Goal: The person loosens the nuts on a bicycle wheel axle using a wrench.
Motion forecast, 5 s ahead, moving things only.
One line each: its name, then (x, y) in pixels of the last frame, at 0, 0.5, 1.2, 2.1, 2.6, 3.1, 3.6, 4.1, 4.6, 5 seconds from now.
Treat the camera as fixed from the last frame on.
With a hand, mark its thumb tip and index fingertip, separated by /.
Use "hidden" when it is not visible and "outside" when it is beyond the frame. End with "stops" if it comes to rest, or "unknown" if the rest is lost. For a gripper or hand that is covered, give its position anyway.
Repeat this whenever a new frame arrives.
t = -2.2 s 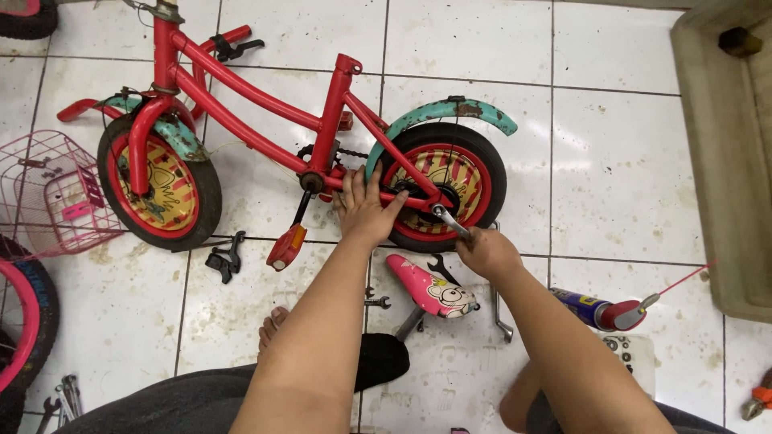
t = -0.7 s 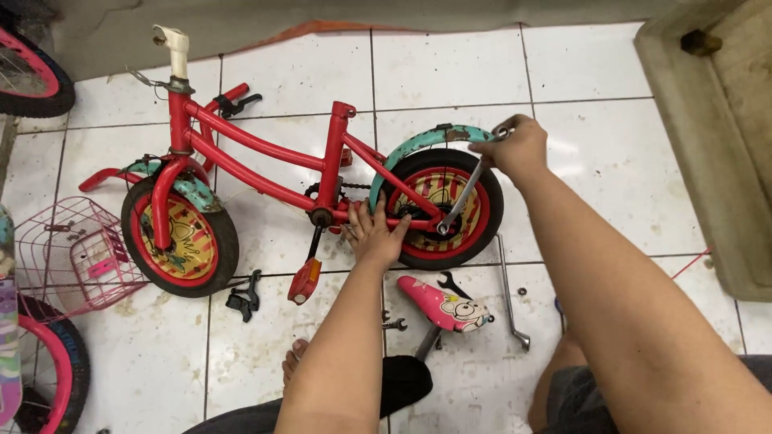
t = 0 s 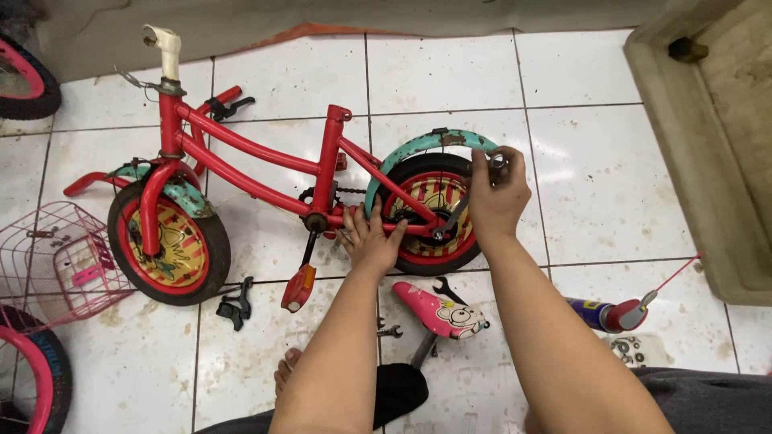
long silver ring wrench: (467, 200) (454, 190) (392, 195) (389, 251) (417, 273) (429, 270) (431, 271) (451, 270) (476, 249) (490, 224)
pink bicycle saddle with seat post: (439, 313) (439, 313) (439, 313) (439, 313) (439, 313) (469, 324) (458, 328) (476, 365) (473, 372) (473, 372)
left hand: (405, 219)/(375, 204) (405, 219)/(376, 203) (400, 223)/(378, 206) (332, 259)/(333, 248) (401, 277)/(400, 267) (437, 275)/(433, 273) (440, 268)/(431, 265) (455, 262)/(449, 262) (475, 240)/(479, 242) (455, 256)/(443, 255)
right hand: (476, 152)/(488, 153) (472, 131)/(464, 137) (360, 175)/(360, 169) (332, 271)/(339, 263) (394, 324)/(397, 318) (415, 334)/(415, 327) (445, 341)/(462, 310) (459, 338)/(479, 321) (518, 254)/(525, 264) (530, 210)/(546, 208)

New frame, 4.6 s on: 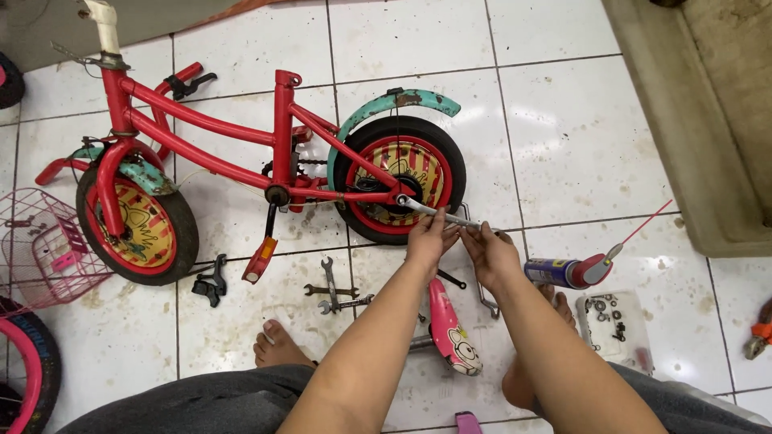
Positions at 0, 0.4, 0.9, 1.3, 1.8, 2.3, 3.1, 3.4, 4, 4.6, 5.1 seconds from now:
long silver ring wrench: (446, 218) (456, 191) (402, 160) (363, 202) (415, 243) (427, 235) (441, 226) (446, 210) (348, 191) (400, 242) (440, 245)
left hand: (441, 208)/(448, 211) (426, 226)/(417, 227) (363, 232)/(362, 235) (319, 245)/(321, 249) (352, 250)/(354, 245) (418, 219)/(425, 222) (413, 213)/(421, 212) (415, 203)/(425, 204) (329, 238)/(335, 241) (411, 243)/(404, 242) (421, 217)/(446, 228)
right hand: (489, 220)/(499, 231) (493, 173)/(511, 171) (406, 109)/(413, 95) (299, 198)/(293, 182) (403, 284)/(405, 281) (415, 278)/(419, 273) (467, 233)/(479, 232) (497, 199)/(490, 203) (306, 187)/(306, 177) (387, 307)/(386, 300) (453, 264)/(465, 261)

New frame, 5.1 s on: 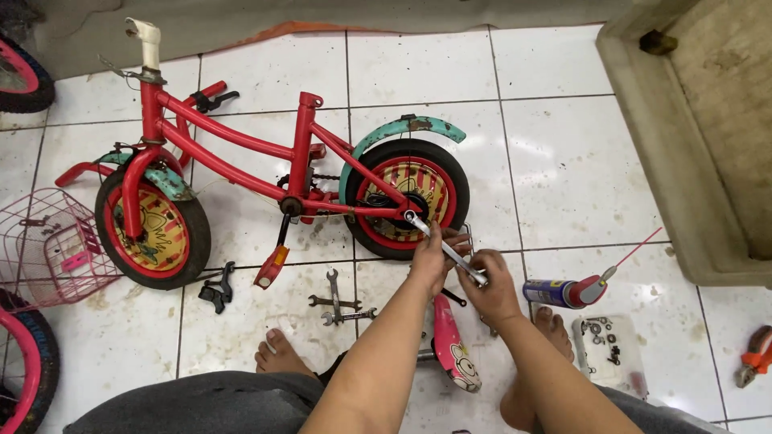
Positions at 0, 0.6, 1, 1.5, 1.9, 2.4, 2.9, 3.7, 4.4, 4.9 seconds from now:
long silver ring wrench: (448, 250) (459, 226) (446, 180) (370, 195) (385, 249) (415, 257) (449, 239) (441, 176) (366, 193) (383, 233)
left hand: (430, 223)/(453, 234) (433, 209)/(458, 215) (458, 248)/(451, 254) (362, 237)/(367, 239) (325, 249)/(341, 244) (425, 240)/(426, 245) (432, 221)/(436, 220) (414, 256)/(401, 255) (345, 191)/(314, 153) (344, 249)/(337, 248)
right hand: (460, 268)/(471, 265) (492, 220)/(502, 227) (463, 141)/(479, 136) (333, 189)/(329, 179) (354, 297)/(350, 284) (429, 313)/(422, 315) (472, 257)/(483, 258) (453, 135)/(467, 123) (357, 190)/(344, 174) (349, 252)/(346, 251)

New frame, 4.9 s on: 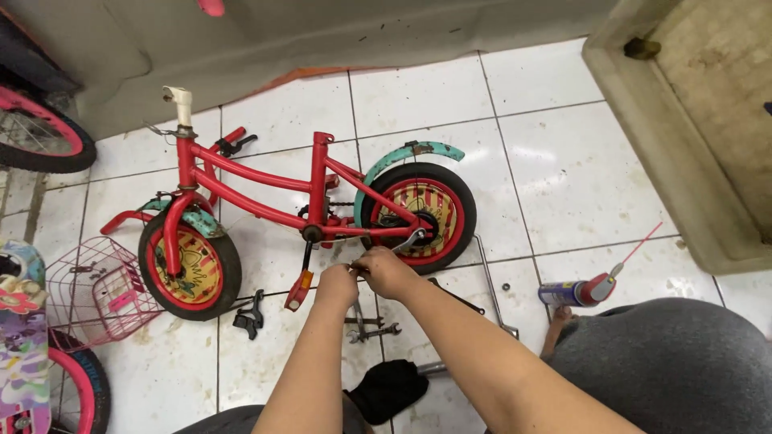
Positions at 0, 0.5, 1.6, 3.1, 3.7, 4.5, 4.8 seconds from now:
long silver ring wrench: (392, 252) (403, 267) (461, 205) (372, 219) (371, 224) (368, 230) (371, 249)
left hand: (356, 270)/(349, 270) (398, 311)/(392, 313) (435, 243)/(425, 223) (415, 225)/(406, 229) (408, 226)/(399, 229) (411, 233)/(400, 231) (405, 237)/(399, 249)
right hand: (361, 273)/(357, 272) (394, 261)/(406, 251) (450, 219)/(451, 208) (425, 239)/(424, 229) stops

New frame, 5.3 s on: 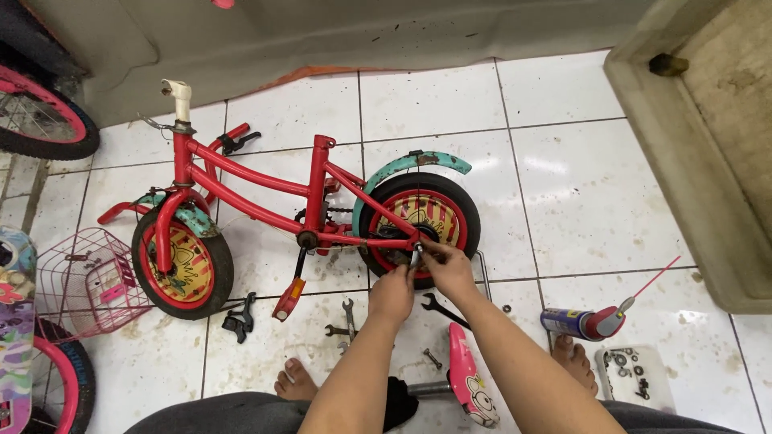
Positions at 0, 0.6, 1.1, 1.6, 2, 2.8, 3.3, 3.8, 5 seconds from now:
long silver ring wrench: (410, 275) (447, 283) (480, 240) (421, 218) (391, 270) (436, 286) (476, 240) (417, 219) (457, 270)
left hand: (411, 272)/(407, 280) (431, 267)/(449, 278) (444, 243)/(461, 242) (406, 279)/(406, 279) (326, 296)/(343, 296) (436, 272)/(446, 280) (447, 238)/(467, 232) (421, 281)/(424, 288) (441, 254)/(453, 259)
right hand: (428, 256)/(423, 243) (450, 306)/(458, 305) (522, 222)/(524, 235) (399, 185)/(420, 171) (361, 290)/(361, 289) (434, 348)/(439, 342) (510, 223)/(512, 231) (400, 189)/(410, 177) (444, 304)/(449, 275)

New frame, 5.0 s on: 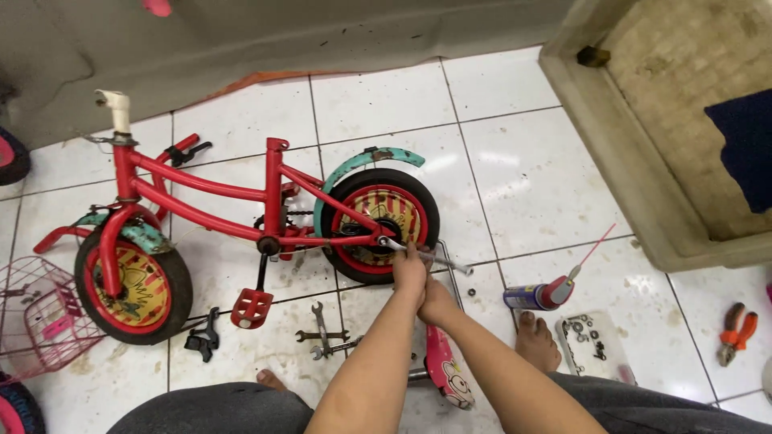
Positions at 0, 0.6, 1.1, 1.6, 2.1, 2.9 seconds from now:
long silver ring wrench: (426, 256) (403, 206) (366, 264) (400, 274) (448, 232) (385, 232)
left hand: (410, 241)/(422, 246) (395, 222)/(415, 223) (296, 286)/(319, 285) (410, 268)/(397, 270) (418, 225)/(429, 226) (360, 253)/(370, 257)
right hand: (416, 290)/(419, 263) (392, 184)/(399, 180) (352, 284)/(353, 282) (405, 312)/(402, 306) (448, 258)/(453, 233) (364, 233)/(361, 228)

